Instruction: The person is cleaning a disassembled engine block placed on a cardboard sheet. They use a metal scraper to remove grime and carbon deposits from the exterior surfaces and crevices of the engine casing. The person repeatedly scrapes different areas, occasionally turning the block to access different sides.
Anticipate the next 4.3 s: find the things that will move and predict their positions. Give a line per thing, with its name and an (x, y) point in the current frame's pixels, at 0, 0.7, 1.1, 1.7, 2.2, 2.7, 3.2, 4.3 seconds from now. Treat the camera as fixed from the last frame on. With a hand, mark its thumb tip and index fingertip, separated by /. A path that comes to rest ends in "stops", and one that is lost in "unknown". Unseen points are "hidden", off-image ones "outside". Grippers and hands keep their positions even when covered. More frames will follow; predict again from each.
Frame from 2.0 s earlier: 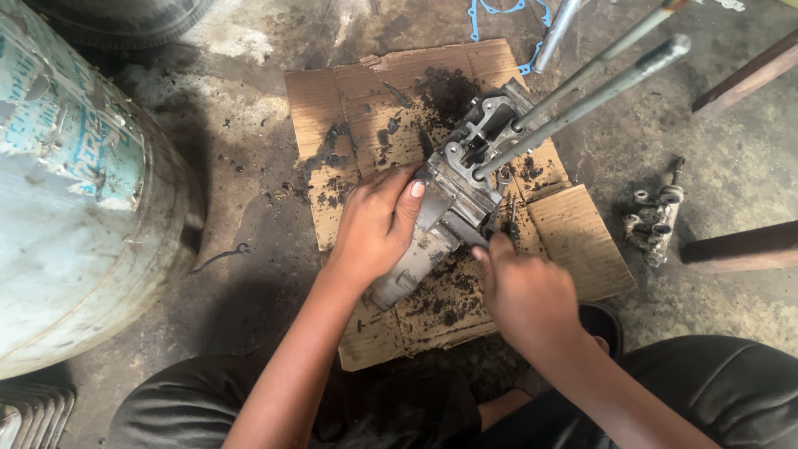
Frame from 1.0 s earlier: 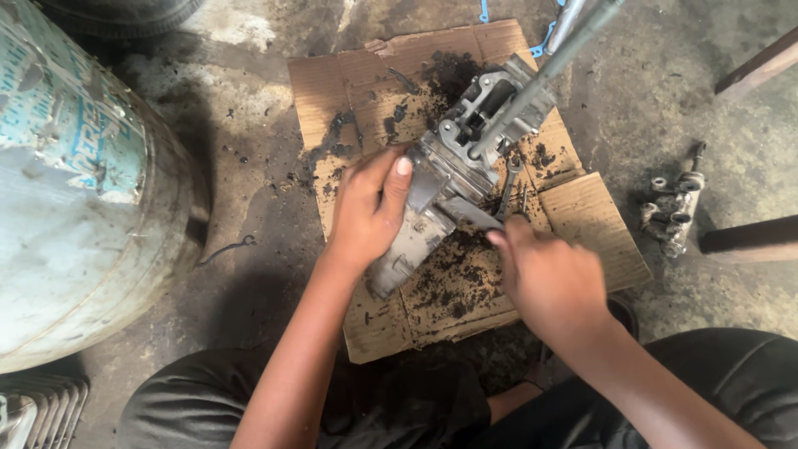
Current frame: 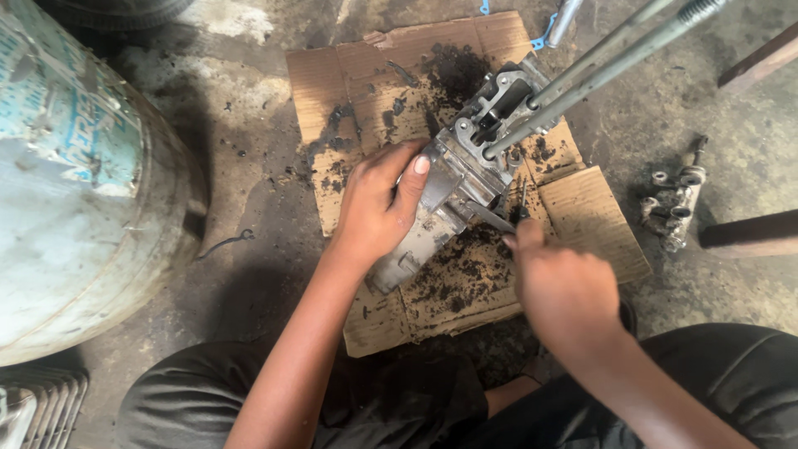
flat metal scraper blade: (491, 218) (480, 225) (493, 216) (482, 216) (481, 217) (471, 213) (471, 211) (470, 221)
left hand: (425, 157)/(427, 144) (418, 156)/(424, 147) (420, 153)/(425, 146) (411, 152)/(412, 152) (396, 149)/(393, 164) (403, 151)/(399, 154) (426, 162)/(427, 160) (429, 165)/(434, 156)
right hand: (512, 243)/(534, 251) (493, 250)/(503, 271) (518, 240)/(535, 243) (506, 237)/(525, 242) (507, 240)/(520, 253) (494, 231)/(510, 230) (490, 237)/(506, 247) (479, 241)/(487, 261)

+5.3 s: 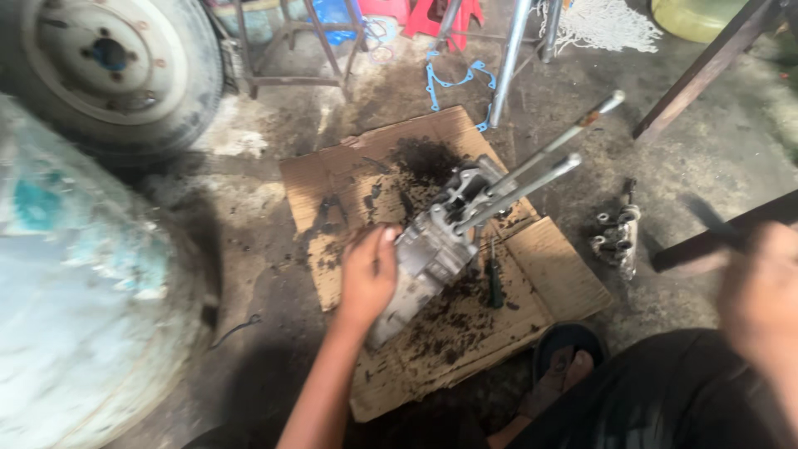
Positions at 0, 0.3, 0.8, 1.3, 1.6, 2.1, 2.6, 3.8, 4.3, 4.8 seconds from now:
flat metal scraper blade: (713, 221) (781, 355) (780, 432) (608, 429) (481, 351) (513, 281) (469, 285) (444, 287) (440, 284) (413, 286)
left hand: (391, 227)/(405, 230) (394, 226)/(402, 231) (382, 222)/(388, 226) (401, 231)/(395, 237) (386, 245)/(383, 242) (378, 234)/(386, 252) (361, 225)/(364, 248) (370, 228)/(375, 253) (356, 231)/(368, 258) (351, 227)/(362, 258)
right hand: (686, 266)/(703, 245) (723, 347)/(732, 324) outside outside/(651, 444) (514, 369)/(510, 369) (530, 292)/(519, 298) (489, 299)/(482, 306) (466, 315)/(464, 293) (461, 282)/(456, 282) (447, 319)/(443, 305)

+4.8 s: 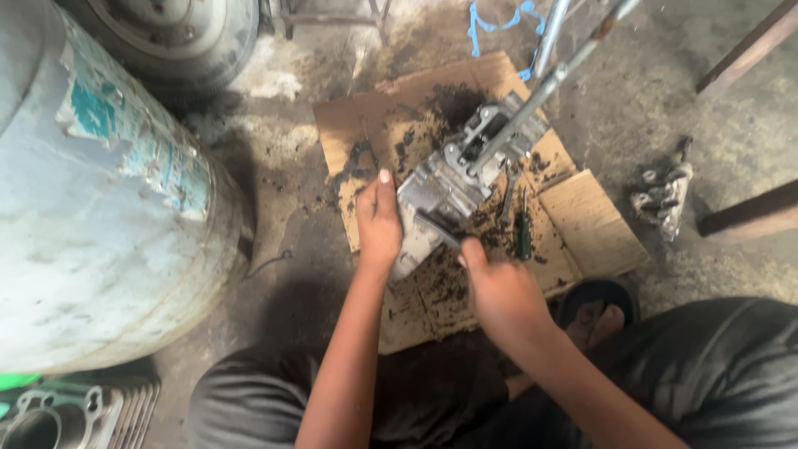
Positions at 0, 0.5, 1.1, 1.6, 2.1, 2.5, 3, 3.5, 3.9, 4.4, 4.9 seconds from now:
grey engine casing with long studs: (459, 175) (455, 181) (457, 177) (455, 184) (455, 176) (451, 181) (447, 179) (455, 170) (455, 171) (467, 191) (471, 208)
flat metal scraper blade: (440, 231) (462, 220) (431, 248) (468, 208) (477, 186) (453, 218) (451, 220) (459, 215) (452, 221) (467, 268) (456, 275)
left hand: (384, 171)/(391, 203) (382, 174)/(391, 203) (389, 172)/(396, 201) (390, 174)/(392, 204) (389, 170)/(395, 203) (389, 172)/(394, 205) (387, 176)/(403, 205) (391, 165)/(400, 190) (385, 169)/(397, 197) (403, 189)/(403, 192) (453, 241)/(395, 194)
right hand: (471, 263)/(468, 250) (486, 243)/(481, 242) (472, 270)/(471, 261) (487, 232)/(488, 234) (499, 223)/(487, 183) (474, 261)/(449, 219) (484, 253)/(465, 230) (479, 249)/(473, 229) (460, 254)/(460, 238) (464, 283)/(466, 264) (461, 284)/(452, 258)

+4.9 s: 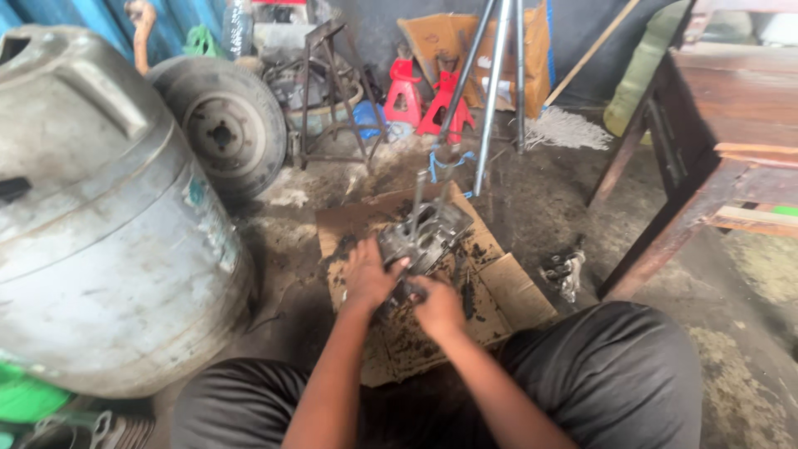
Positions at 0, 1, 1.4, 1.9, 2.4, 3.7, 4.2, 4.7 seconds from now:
grey engine casing with long studs: (421, 243) (405, 218) (404, 209) stops
flat metal scraper blade: (411, 291) (368, 285) (434, 246) (443, 225) hidden (416, 240) (432, 237) (422, 239)
left hand: (409, 264)/(372, 233) (393, 230)/(353, 208) (394, 249)/(354, 203) stops
right hand: (415, 297)/(408, 279) (379, 297)/(371, 290) (463, 245)/(460, 248) (458, 241)/(456, 236) (446, 257)/(445, 258) (422, 249)/(421, 263) (437, 252)/(436, 258) (433, 247)/(436, 256)

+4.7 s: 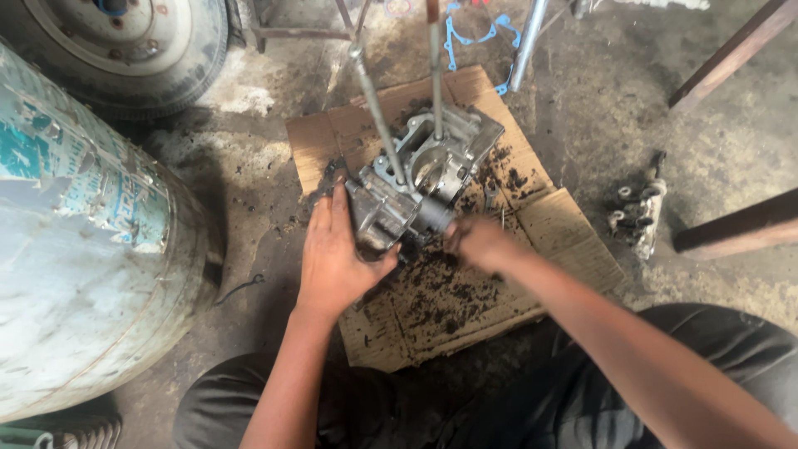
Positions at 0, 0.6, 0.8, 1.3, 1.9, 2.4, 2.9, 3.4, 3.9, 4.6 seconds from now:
flat metal scraper blade: (436, 216) (446, 218) (435, 232) (457, 207) (442, 208) (425, 242) (423, 226) (412, 219) (432, 232) (427, 234)
left hand: (394, 252)/(334, 182) (401, 251)/(338, 183) (400, 251)/(336, 185) (400, 252)/(339, 185) (414, 262)/(347, 177) (420, 269)/(356, 180) (402, 240)/(334, 168) (395, 238)/(332, 171) (409, 248)/(357, 178) (410, 248)/(357, 178)
right hand: (454, 230)/(458, 238) (460, 235)/(467, 246) (448, 244)/(459, 266) (468, 218)/(465, 217) (426, 229)/(426, 227) (429, 245)/(429, 238) (422, 235)/(421, 238) (711, 214)/(697, 178) outside/(743, 310) (794, 311)/(760, 303)

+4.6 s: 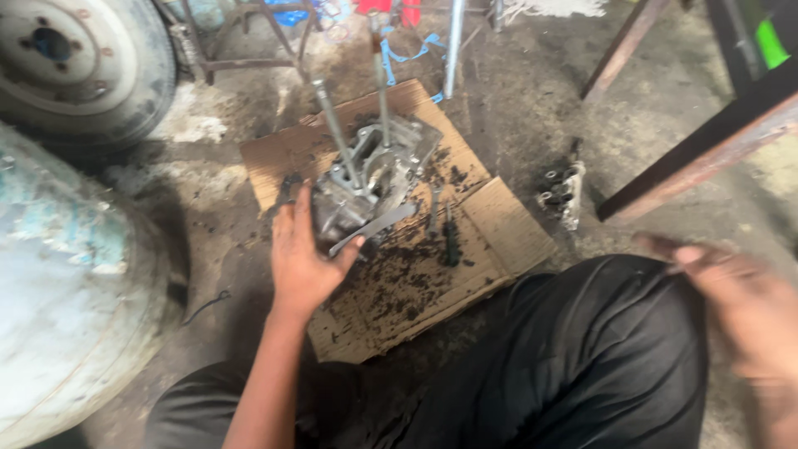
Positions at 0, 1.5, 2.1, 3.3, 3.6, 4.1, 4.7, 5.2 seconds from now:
grey engine casing with long studs: (370, 187) (351, 187) (360, 182) (371, 184) (371, 176) (369, 184) (368, 181) (375, 182)
flat metal scraper blade: (373, 228) (470, 195) (484, 193) (419, 256) (410, 289) (407, 239) (404, 185) (383, 221)
left hand: (359, 243)/(302, 182) (318, 221)/(277, 178) (321, 231)/(292, 182) (369, 245)/(306, 186) (362, 239)/(305, 182) (357, 240)/(306, 187) (355, 235)/(299, 182) (360, 241)/(310, 185)
right hand: (674, 255)/(654, 254) (472, 166)/(431, 160) (478, 169)/(431, 146) (416, 249)/(407, 245) (438, 294)/(401, 261) (435, 215)/(417, 192) (433, 212)/(422, 194) (411, 233)/(405, 232)

